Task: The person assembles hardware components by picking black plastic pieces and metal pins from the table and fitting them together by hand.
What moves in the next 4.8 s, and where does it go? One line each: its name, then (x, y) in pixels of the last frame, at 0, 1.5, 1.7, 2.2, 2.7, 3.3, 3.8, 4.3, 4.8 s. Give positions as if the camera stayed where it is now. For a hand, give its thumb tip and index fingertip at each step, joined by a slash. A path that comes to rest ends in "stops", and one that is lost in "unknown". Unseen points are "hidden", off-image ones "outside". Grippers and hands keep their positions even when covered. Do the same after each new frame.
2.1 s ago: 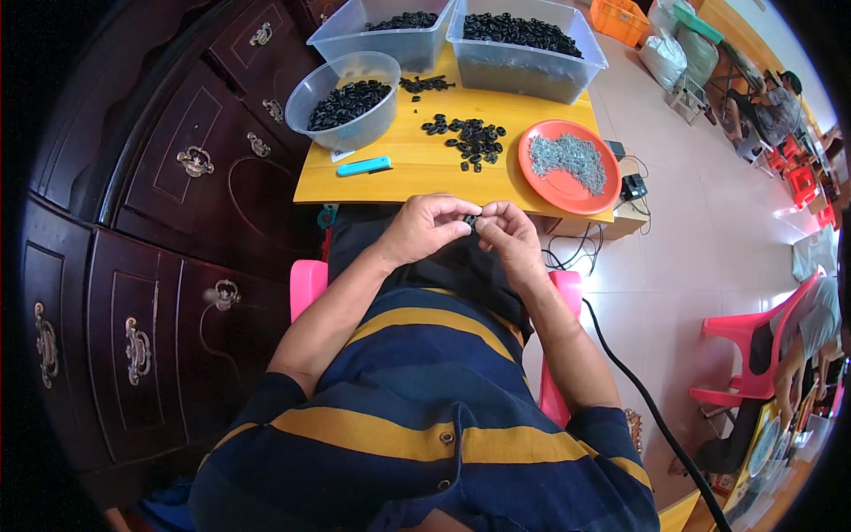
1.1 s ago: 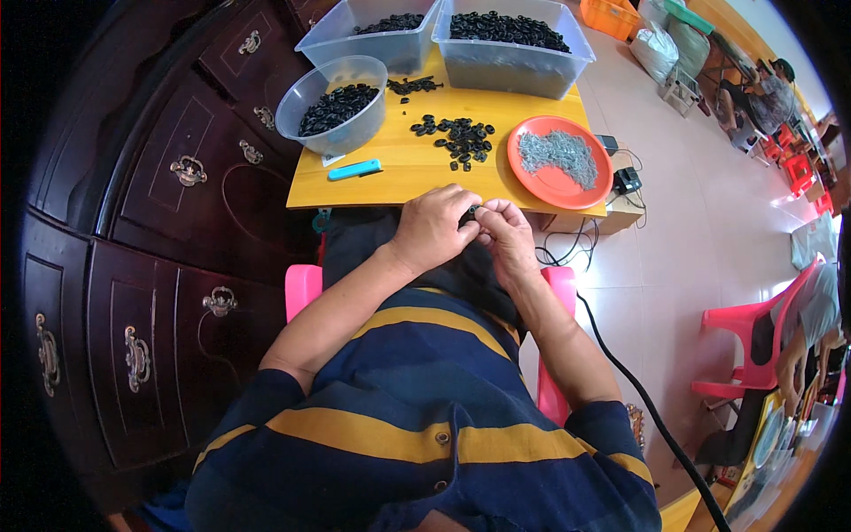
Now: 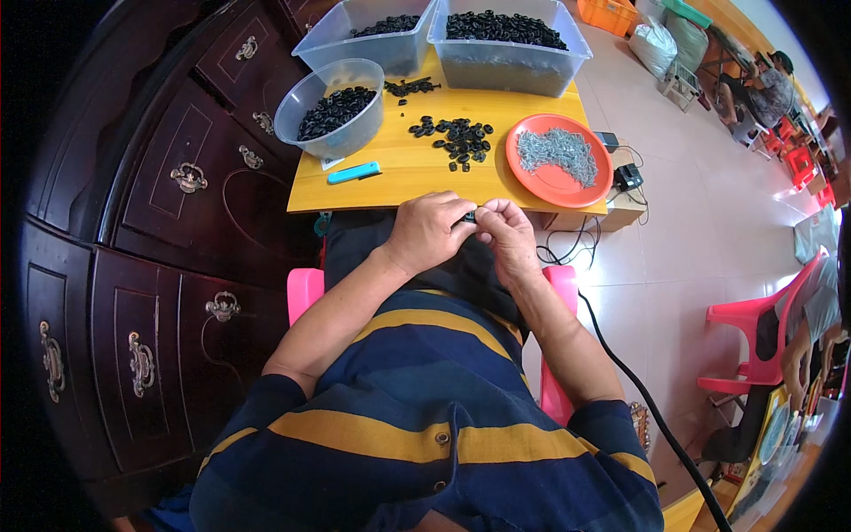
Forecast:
left hand: (472, 226)/(470, 211) (472, 227)/(471, 215) (472, 227)/(470, 215) (470, 220)/(470, 211) (389, 81)/(386, 68) (453, 178)/(453, 167) (450, 170)/(446, 168) (485, 192)/(485, 197) (528, 174)/(524, 170)
right hand: (480, 213)/(486, 209) (479, 216)/(486, 213) (478, 217)/(484, 212) (476, 214)/(482, 210) (477, 216)/(482, 212) (471, 220)/(475, 216) (469, 220)/(472, 216) (492, 201)/(488, 203) (449, 234)/(457, 236)

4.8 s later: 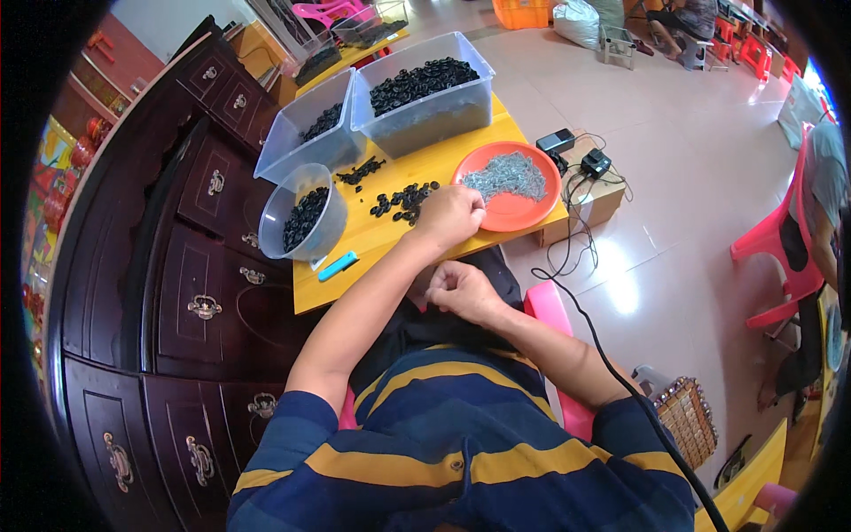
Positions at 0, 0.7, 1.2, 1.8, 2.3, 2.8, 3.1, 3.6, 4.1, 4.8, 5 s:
left hand: (480, 212)/(477, 209) (485, 207)/(480, 206) (489, 203)/(484, 201) (429, 278)/(423, 275) (429, 288)/(424, 284) (425, 280)/(423, 278) (421, 277)/(419, 277) (421, 278)/(419, 280) (421, 275)/(419, 278) (421, 276)/(423, 279) (415, 271)/(424, 281)
right hand: (429, 293)/(437, 292) (431, 295)/(435, 289) (434, 284)/(434, 277) (439, 273)/(436, 279) stops

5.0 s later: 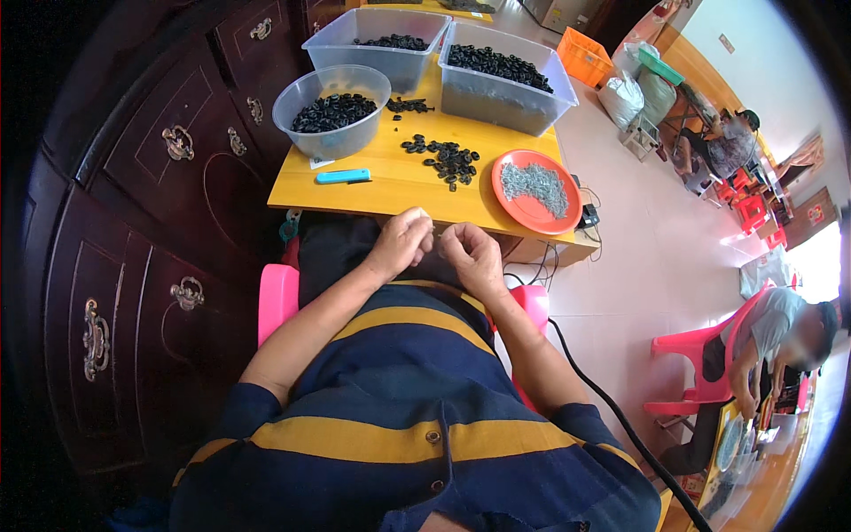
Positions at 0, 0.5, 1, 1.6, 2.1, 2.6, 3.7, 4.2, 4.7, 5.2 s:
small metal pin: hidden hidden hidden hidden hidden hidden hidden (444, 244) (444, 247) (460, 235)
left hand: (429, 221)/(430, 234) (425, 232)/(425, 241) (426, 234)/(427, 241) (437, 242)/(436, 248) (432, 241)/(431, 248) (432, 242)/(432, 247) (437, 241)/(438, 245) (436, 242)/(436, 246) (437, 245)/(435, 247) (428, 206)/(429, 191)
right hand: (448, 235)/(447, 242) (534, 200)/(536, 201) (546, 195)/(546, 193) (453, 246)/(451, 239) (441, 249)/(439, 241) (441, 248)/(440, 242) (451, 249)/(452, 239) (448, 251)/(451, 241) (445, 254)/(454, 248) (465, 242)/(472, 234)

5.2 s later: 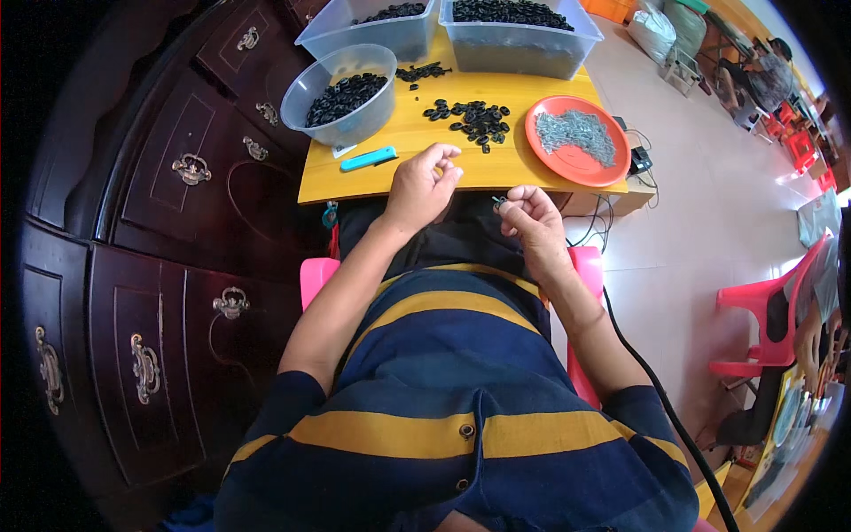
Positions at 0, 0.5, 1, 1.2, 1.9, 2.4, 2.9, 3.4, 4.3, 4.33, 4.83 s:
black plastic piece: (499, 206) (503, 204) (501, 206) (503, 203) (504, 204) (500, 207) (499, 207) (496, 208) (490, 215) stops
small metal pin: (497, 199) (502, 196) (499, 198) (502, 195) (503, 196) (498, 199) (498, 200) (496, 201) (490, 210) stops
black plastic piece: (481, 141) (473, 145) (474, 163) (474, 171) (475, 202) (471, 199) (468, 196) (472, 197) (478, 211) (478, 211) (481, 218)
left hand: (458, 174)/(457, 157) (469, 153)/(473, 142) (463, 159)/(461, 154) (463, 166)/(468, 164) (480, 212)/(487, 195) (479, 210)/(483, 207) (474, 207)/(476, 194) (477, 210)/(479, 193) (479, 223)/(484, 202) (479, 223)/(485, 202) (482, 229)/(486, 211)

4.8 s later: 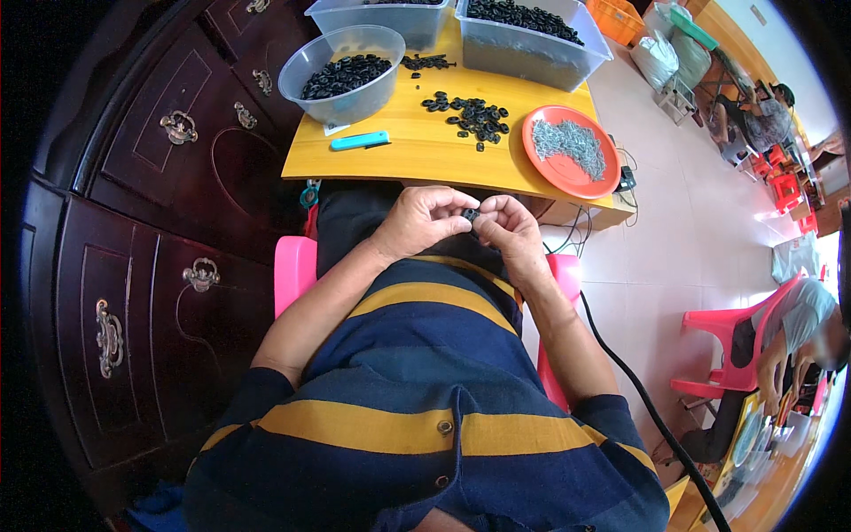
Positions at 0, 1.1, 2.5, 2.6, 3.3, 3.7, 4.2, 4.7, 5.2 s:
left hand: (468, 225)/(474, 208) (473, 218)/(477, 198) (474, 221)/(473, 210) (474, 220)/(473, 211) (475, 220)/(473, 210) (477, 214)/(477, 200) (479, 216)/(479, 201) (426, 168)/(428, 165) (436, 135)/(441, 128)
right hand: (478, 221)/(483, 211) (485, 208)/(480, 208) (483, 210)/(476, 216) (483, 209)/(476, 216) (483, 210)/(475, 220) (487, 202)/(479, 212) (486, 204)/(477, 211) (465, 225)/(463, 221) (466, 227)/(463, 221)

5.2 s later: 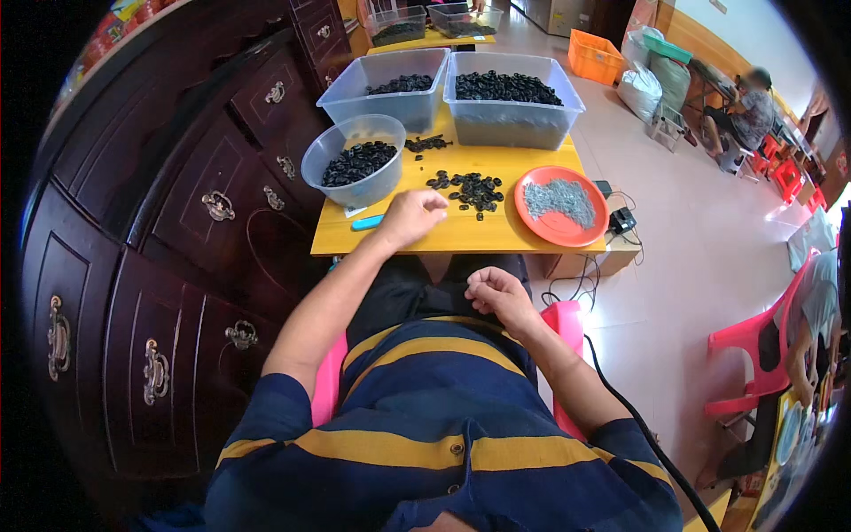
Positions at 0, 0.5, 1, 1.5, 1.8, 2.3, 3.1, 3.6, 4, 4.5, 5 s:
black plastic piece: (464, 206) (468, 202) hidden hidden hidden hidden hidden hidden hidden (481, 275) (479, 274)
left hand: (443, 210)/(446, 203) (467, 209)/(468, 196) (459, 227)/(455, 227) (465, 223)/(459, 223) (498, 258)/(494, 256) (505, 249)/(503, 244) (552, 219)/(551, 214) (553, 222)/(551, 217) (516, 220)/(514, 218) (468, 264)/(471, 256) (469, 269)/(476, 255)
right hand: (475, 288)/(472, 283) (476, 286)/(472, 283) (475, 282)/(473, 281) (485, 272)/(480, 271) (509, 255)/(495, 260) (505, 259)/(500, 255) (486, 267)/(483, 265) stops

